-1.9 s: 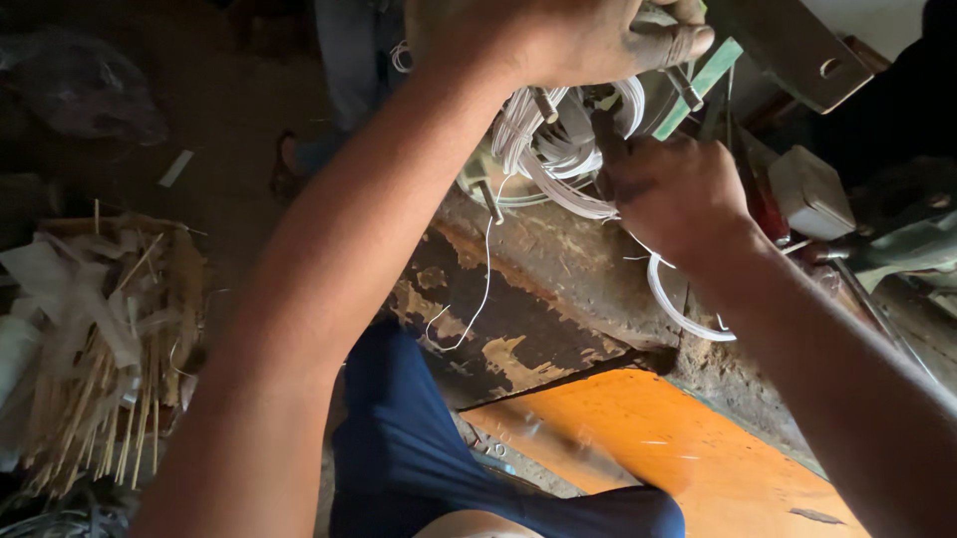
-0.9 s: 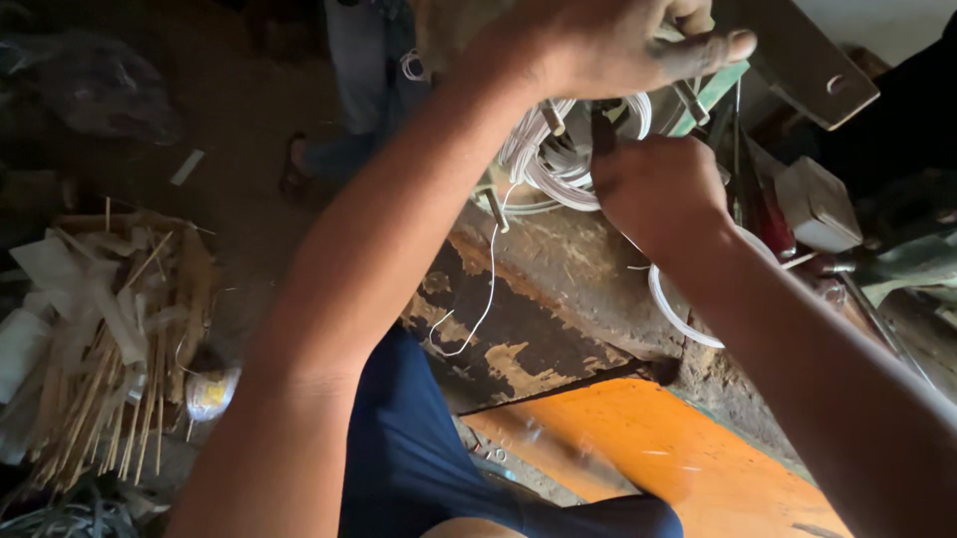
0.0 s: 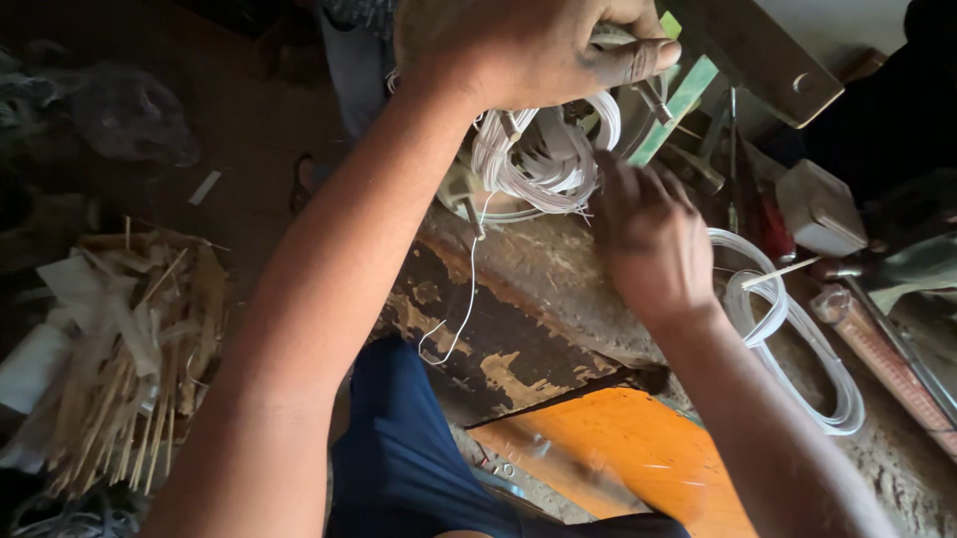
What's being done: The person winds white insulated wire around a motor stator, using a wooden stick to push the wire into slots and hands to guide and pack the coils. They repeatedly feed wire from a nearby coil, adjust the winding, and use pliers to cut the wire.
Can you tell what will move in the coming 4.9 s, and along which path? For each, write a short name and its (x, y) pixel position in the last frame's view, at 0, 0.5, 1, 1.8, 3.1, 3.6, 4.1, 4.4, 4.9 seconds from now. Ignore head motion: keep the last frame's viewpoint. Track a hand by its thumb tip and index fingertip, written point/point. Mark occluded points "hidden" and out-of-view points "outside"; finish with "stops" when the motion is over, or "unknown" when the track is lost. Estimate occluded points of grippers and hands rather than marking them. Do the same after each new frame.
white wire winding bundle: (544, 146) (543, 140) (543, 135) (527, 130) stops
left hand: (667, 69)/(642, 49) (669, 73)/(645, 44) (673, 43)/(658, 29) (506, 213)/(536, 148) (511, 210)/(526, 162) (533, 206)/(534, 156) (531, 207)/(531, 163) (532, 210)/(532, 160) (509, 206)/(535, 159)
right hand: (598, 191)/(603, 152) (504, 186)/(512, 147) (509, 187)/(513, 149) (565, 185)/(552, 138) (590, 269)/(588, 247) (597, 276)/(594, 253) stops

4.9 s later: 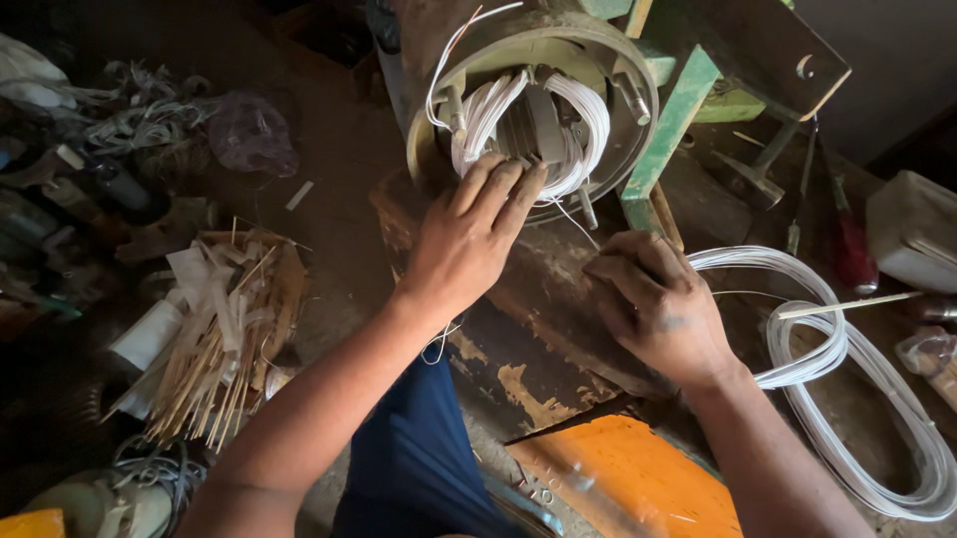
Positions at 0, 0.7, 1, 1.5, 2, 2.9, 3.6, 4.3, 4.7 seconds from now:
left hand: (510, 212)/(533, 163) (504, 205)/(539, 163) (503, 196)/(519, 172) (506, 195)/(521, 182) (518, 222)/(521, 198) (508, 197)/(507, 172) (508, 239)/(521, 198) (502, 229)/(513, 190) (473, 222)/(479, 209)
right hand: (596, 290)/(594, 267) (595, 254)/(600, 226) (552, 216)/(553, 168) (567, 205)/(555, 177) (549, 233)/(550, 193) (546, 189)/(547, 155) (574, 228)/(547, 201) (589, 209)/(555, 166) (551, 278)/(554, 260)

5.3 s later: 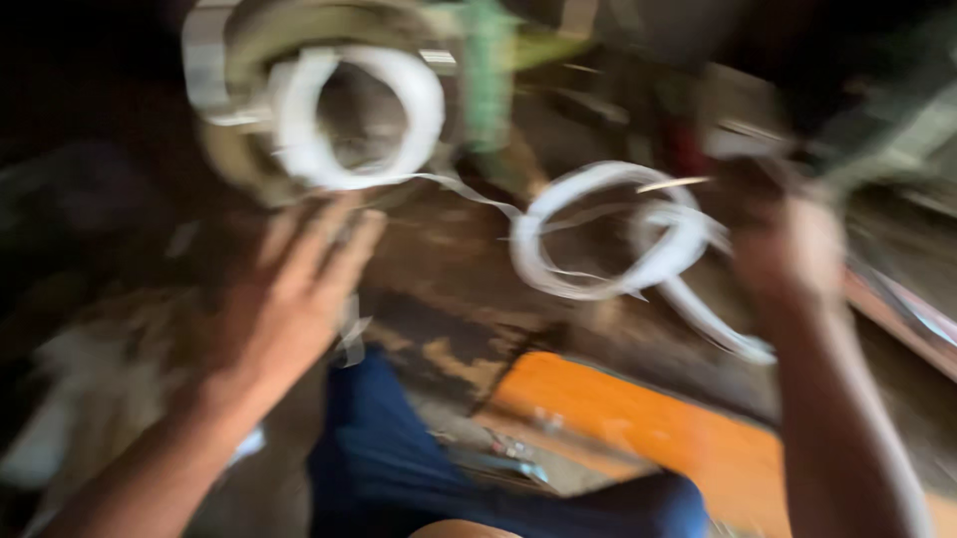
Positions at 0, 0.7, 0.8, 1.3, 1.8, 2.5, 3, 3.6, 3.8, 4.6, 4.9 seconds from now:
thin wooden stick: (695, 181) (542, 340) (565, 312) (473, 285) (504, 254) (388, 318) (364, 328) (349, 296) (350, 295) (315, 296) (330, 290)
left hand: (330, 267)/(365, 220) (356, 250)/(366, 230) (311, 214)/(294, 187) (231, 128)/(188, 57) (231, 124)/(191, 53) (227, 125)/(192, 51) (220, 129)/(184, 55) (217, 130)/(190, 57) (231, 123)/(197, 54) (357, 243)/(344, 233) (364, 243)/(354, 227)
right hand: (755, 228)/(756, 225) (454, 301)/(461, 292) (436, 246)/(443, 239) (351, 182)/(365, 181) (346, 158)/(365, 161) (301, 164)/(312, 137) (324, 215)/(324, 165) (310, 188)/(318, 144) (326, 206)/(325, 159) (303, 205)/(300, 137) (305, 196)/(302, 132)

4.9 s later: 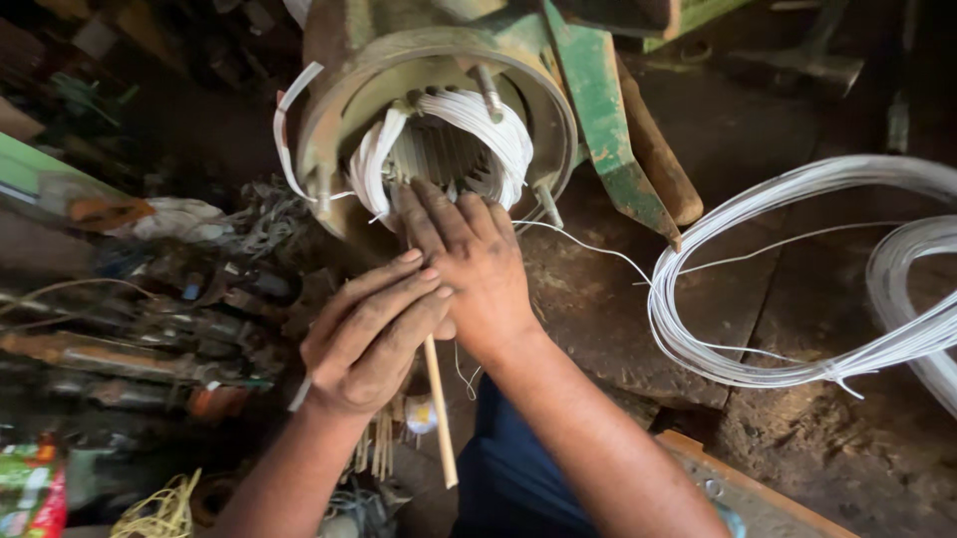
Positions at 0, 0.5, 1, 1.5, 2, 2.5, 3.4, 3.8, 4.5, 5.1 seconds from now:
thin wooden stick: (429, 347) (496, 364) (643, 402) (604, 236) (590, 216) (597, 212) (566, 260) (548, 243) (530, 242) (559, 246)
white wire winding bundle: (441, 157) (441, 157) (441, 157) (484, 130) (478, 135) (482, 133) (461, 140) (498, 127) (496, 130) (488, 135)
left hand: (454, 305)/(440, 290) (432, 331)/(404, 311) (506, 280)/(474, 233) (551, 159)/(516, 129) (537, 162)/(519, 133) (537, 160)/(525, 138) (537, 213)/(504, 163) (592, 210)/(558, 174) (583, 203)/(543, 180) (575, 212)/(538, 191)
right hand: (414, 245)/(405, 182) (420, 157)/(422, 145) (547, 271)/(552, 281) (533, 168)/(503, 162) (556, 155)/(513, 156) (556, 151)/(509, 154) (528, 188)/(512, 181) (496, 170)/(499, 168) (475, 177)/(460, 173) (514, 180)/(512, 184)

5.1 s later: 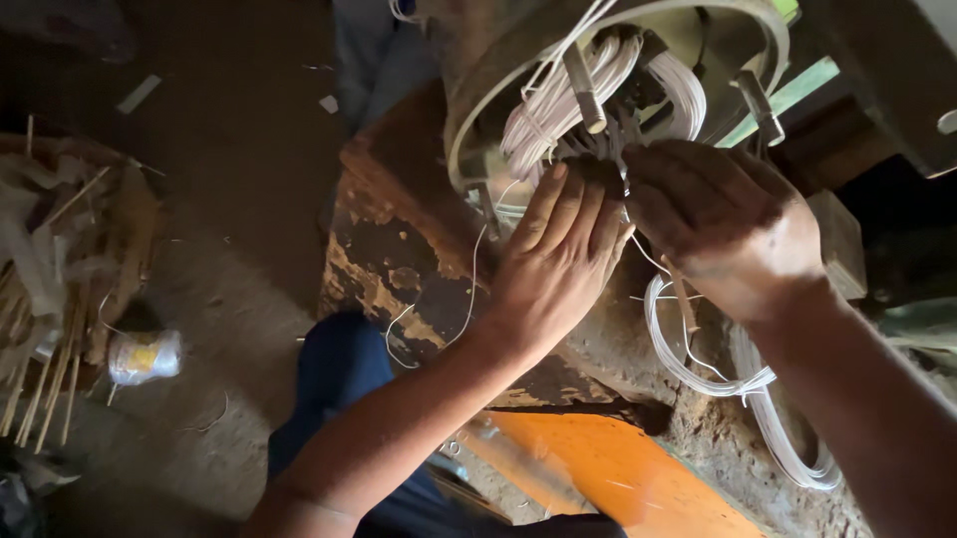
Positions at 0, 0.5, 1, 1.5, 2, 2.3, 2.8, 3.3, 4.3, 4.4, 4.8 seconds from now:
thin wooden stick: (668, 262) (650, 257) (629, 216) (948, 348) (785, 402) stops
red-tipped mallet with metal handle: hidden hidden hidden hidden hidden (769, 392) (861, 314) (749, 437) (663, 284) (663, 285) (667, 260)
white wire winding bundle: (603, 117) (603, 115) (595, 117) (616, 158) (593, 120) (603, 113) (606, 120) stops
left hand: (626, 226)/(599, 191) (632, 220)/(601, 176) (607, 237)/(579, 195) (566, 260)/(557, 197) (615, 221)/(592, 160) (624, 225)/(606, 174) (661, 250)/(659, 203) (748, 331)/(813, 334) (750, 346)/(751, 315) (750, 335)/(756, 312) (738, 284)/(716, 256)
right hand: (646, 183)/(645, 186) (650, 166)/(635, 164) (644, 164)/(628, 159) (870, 400)/(892, 401) (874, 380)/(885, 373) (821, 371)/(826, 360) (907, 308)/(899, 294) (832, 385)/(818, 358) (781, 416)/(769, 383) (783, 415)/(770, 383) (779, 388)/(762, 359)

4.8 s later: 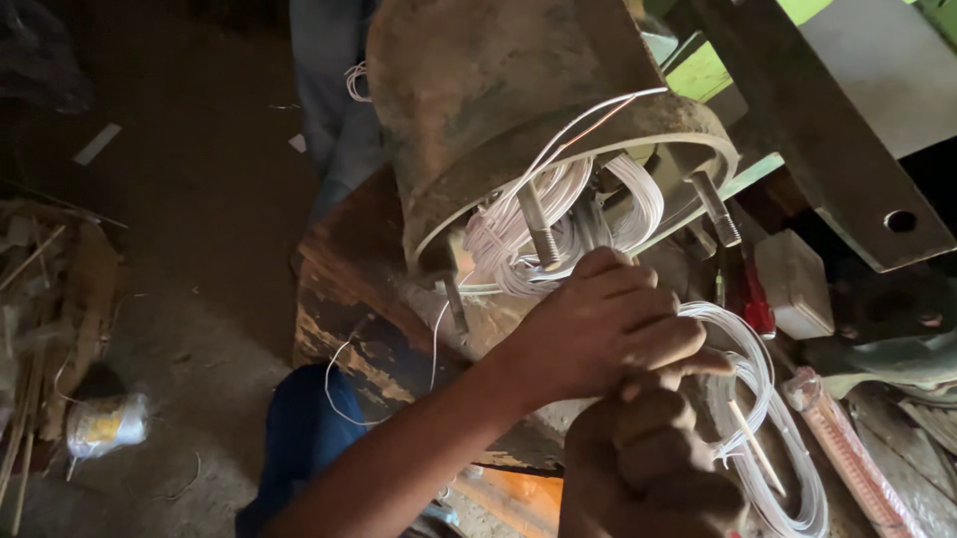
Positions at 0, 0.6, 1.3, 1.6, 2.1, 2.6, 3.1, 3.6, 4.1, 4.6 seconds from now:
red-tipped mallet with metal handle: (636, 336) (741, 496) (750, 321) (640, 332) (639, 258) (619, 280) (538, 253) (522, 230) (538, 254) (665, 341)
left hand: (706, 369)/(682, 343) outside/(780, 523) (537, 267)/(409, 203) (532, 267)/(401, 200) (531, 270)/(389, 198) (515, 284)/(393, 205) (498, 278)/(390, 216) (473, 284)/(364, 219) (491, 286)/(395, 219) (502, 281)/(390, 211)
right hand: (754, 464)/(735, 436) (753, 468)/(752, 432) (705, 403)/(680, 366) (710, 396)/(691, 348) (684, 358)/(673, 315) (615, 409)/(629, 331) (534, 389)/(563, 323) (503, 374)/(535, 287) (536, 376)/(551, 297) (629, 432)/(624, 380)

